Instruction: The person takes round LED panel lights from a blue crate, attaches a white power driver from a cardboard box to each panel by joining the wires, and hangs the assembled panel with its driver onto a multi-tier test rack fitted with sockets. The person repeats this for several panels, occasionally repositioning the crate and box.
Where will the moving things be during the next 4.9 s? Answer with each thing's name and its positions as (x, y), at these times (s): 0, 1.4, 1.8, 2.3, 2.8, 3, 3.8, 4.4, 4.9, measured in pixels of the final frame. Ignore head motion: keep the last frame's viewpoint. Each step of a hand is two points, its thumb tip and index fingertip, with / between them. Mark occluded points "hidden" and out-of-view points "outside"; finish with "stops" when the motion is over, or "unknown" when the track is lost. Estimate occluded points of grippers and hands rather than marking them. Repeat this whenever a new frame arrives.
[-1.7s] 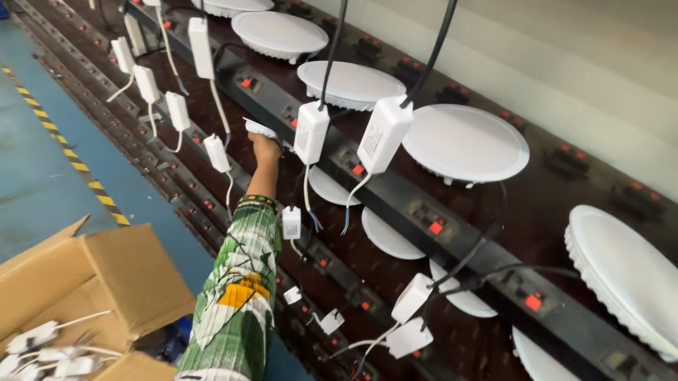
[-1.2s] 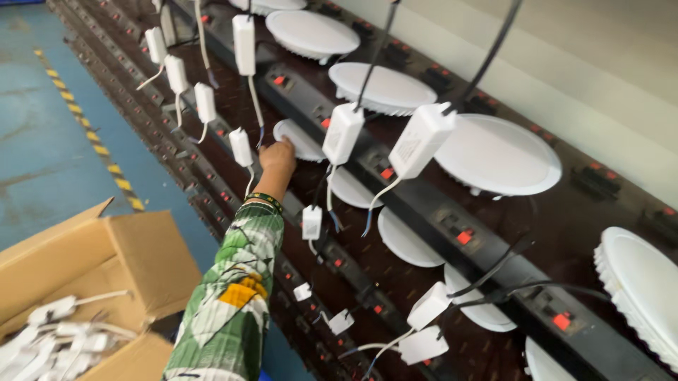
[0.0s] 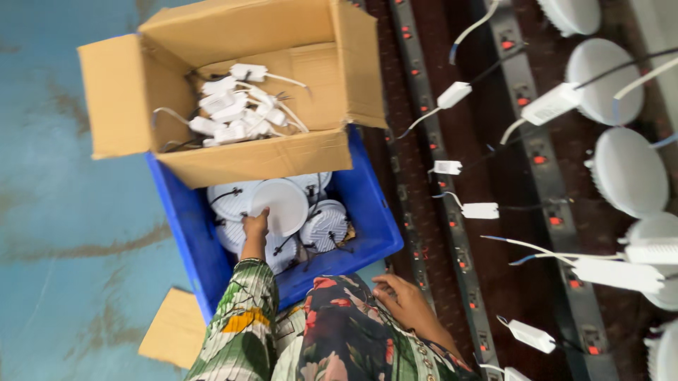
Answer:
round white LED panel: (279, 206) (355, 244) (371, 233) (367, 259) (367, 266) (365, 264) (356, 269) (385, 313) (377, 313)
left hand: (270, 199)/(244, 214) (329, 243)/(333, 220) (344, 244)/(349, 216) (254, 88)/(249, 81) (251, 81)/(243, 72) (270, 87)/(261, 87) (281, 143)/(284, 128) (364, 300)/(370, 286) (366, 301)/(371, 294)
right hand: (375, 291)/(374, 279) (424, 183)/(411, 171) (443, 208)/(435, 205) (398, 239)/(391, 234) (397, 273)/(400, 265) (401, 266)/(396, 264) (383, 252)/(379, 251) (388, 302)/(395, 293) (381, 310)/(390, 301)

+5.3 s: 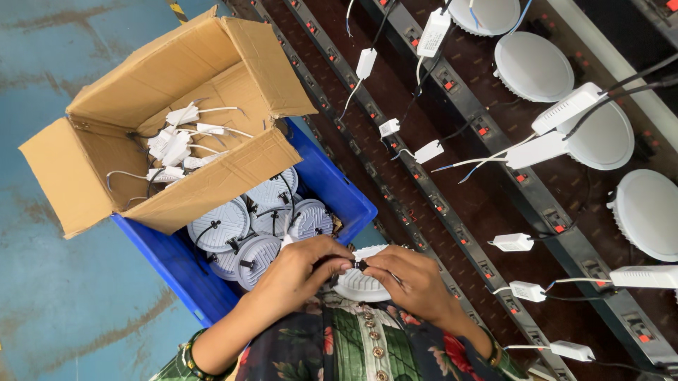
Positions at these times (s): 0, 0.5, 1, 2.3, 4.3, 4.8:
round white LED panel: (366, 274) (368, 279) (373, 281) (339, 261) outside outside
white power driver with wires: (288, 242) hidden hidden (340, 268) outside outside
left hand: (348, 267)/(349, 258) (346, 275)/(349, 264) (350, 278)/(347, 266) (339, 273)/(332, 239) outside (369, 134)/(375, 122)
right hand: (369, 273)/(372, 262) (371, 277)/(372, 266) (368, 277)/(371, 266) (334, 240)/(337, 235) unknown

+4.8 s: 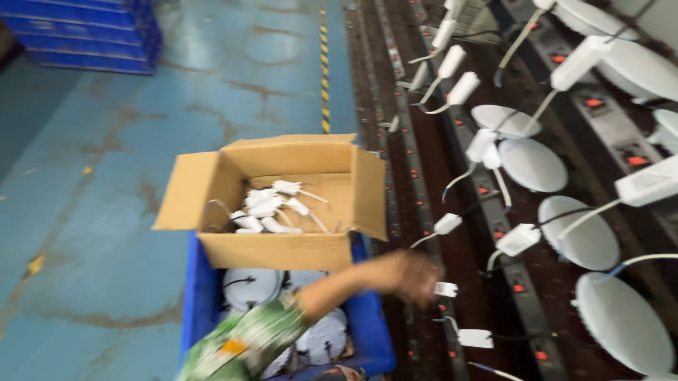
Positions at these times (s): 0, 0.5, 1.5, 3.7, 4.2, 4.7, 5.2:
left hand: (425, 287)/(435, 279) (250, 378)/(256, 380) outside unknown

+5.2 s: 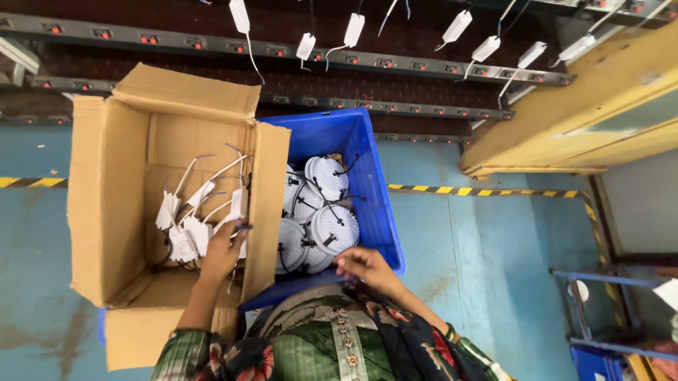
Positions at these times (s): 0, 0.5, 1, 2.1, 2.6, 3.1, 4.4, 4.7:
round white LED panel: (335, 229) (335, 229) (333, 236) (341, 237) (348, 236) (330, 230) (336, 224) (334, 231)
white power driver with wires: (238, 204) (207, 243) (208, 337) hidden hidden hidden hidden hidden
left hand: (245, 229)/(243, 219) (151, 264)/(153, 268) outside/(136, 367) (319, 255)/(316, 244) (329, 263)/(325, 254) (325, 270)/(320, 267) (324, 271)/(315, 272) (326, 274)/(315, 275)
right hand: (341, 263)/(335, 263) (327, 231)/(329, 229) (308, 220)/(322, 200) (354, 230)/(350, 232) (359, 249)/(353, 249) (349, 260)/(343, 261) (343, 262)/(341, 263) (343, 263)/(341, 265)

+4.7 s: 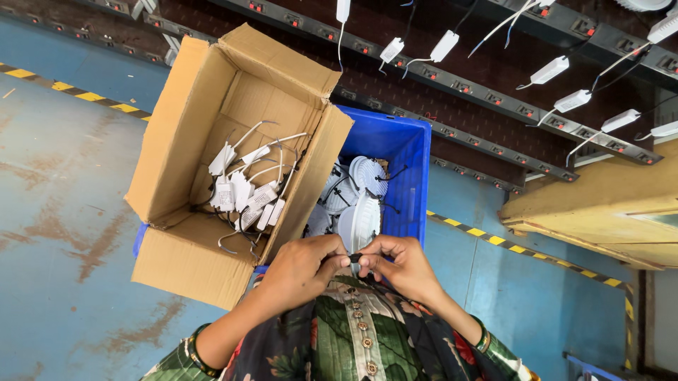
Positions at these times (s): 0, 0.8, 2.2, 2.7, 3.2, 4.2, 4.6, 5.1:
round white LED panel: (366, 225) (356, 231) (373, 249) (371, 289) (231, 327) outside outside outside
white power driver with wires: hidden hidden hidden (343, 316) outside (76, 343) (95, 273) (24, 167)
left hand: (346, 261)/(335, 259) (343, 255)/(345, 238) (358, 260)/(358, 240) (338, 279)/(357, 248) (221, 345)/(203, 328) outside outside outside
right hand: (362, 258)/(360, 261) (367, 243)/(363, 246) (379, 259)/(374, 251) (377, 293)/(371, 291) (326, 302)/(314, 292) (65, 330)/(59, 324) (76, 252)/(81, 257) (20, 136)/(22, 150)

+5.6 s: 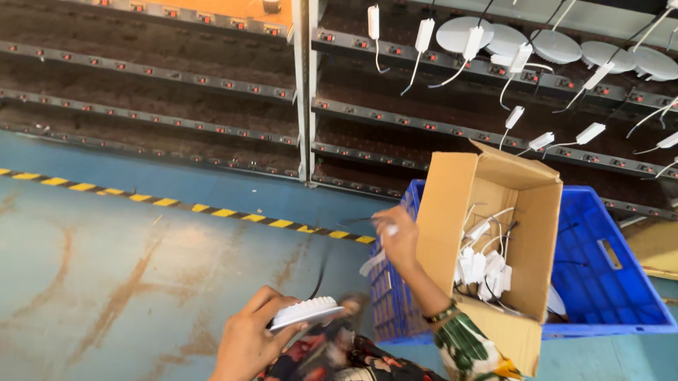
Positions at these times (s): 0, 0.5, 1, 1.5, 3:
round white LED panel: (305, 313) (302, 203) (310, 155) (437, 102) (414, 74)
white power driver with wires: (390, 230) (382, 187) (363, 191) (402, 153) (416, 119)
left hand: (303, 326)/(296, 302) (300, 211)/(293, 193) (317, 127)/(314, 116) (342, 135)/(352, 134) (320, 141)/(325, 145)
right hand: (387, 224)/(381, 218) (360, 169)/(359, 159) (343, 178)/(339, 171) (431, 123)/(435, 126) (435, 85)/(425, 97)

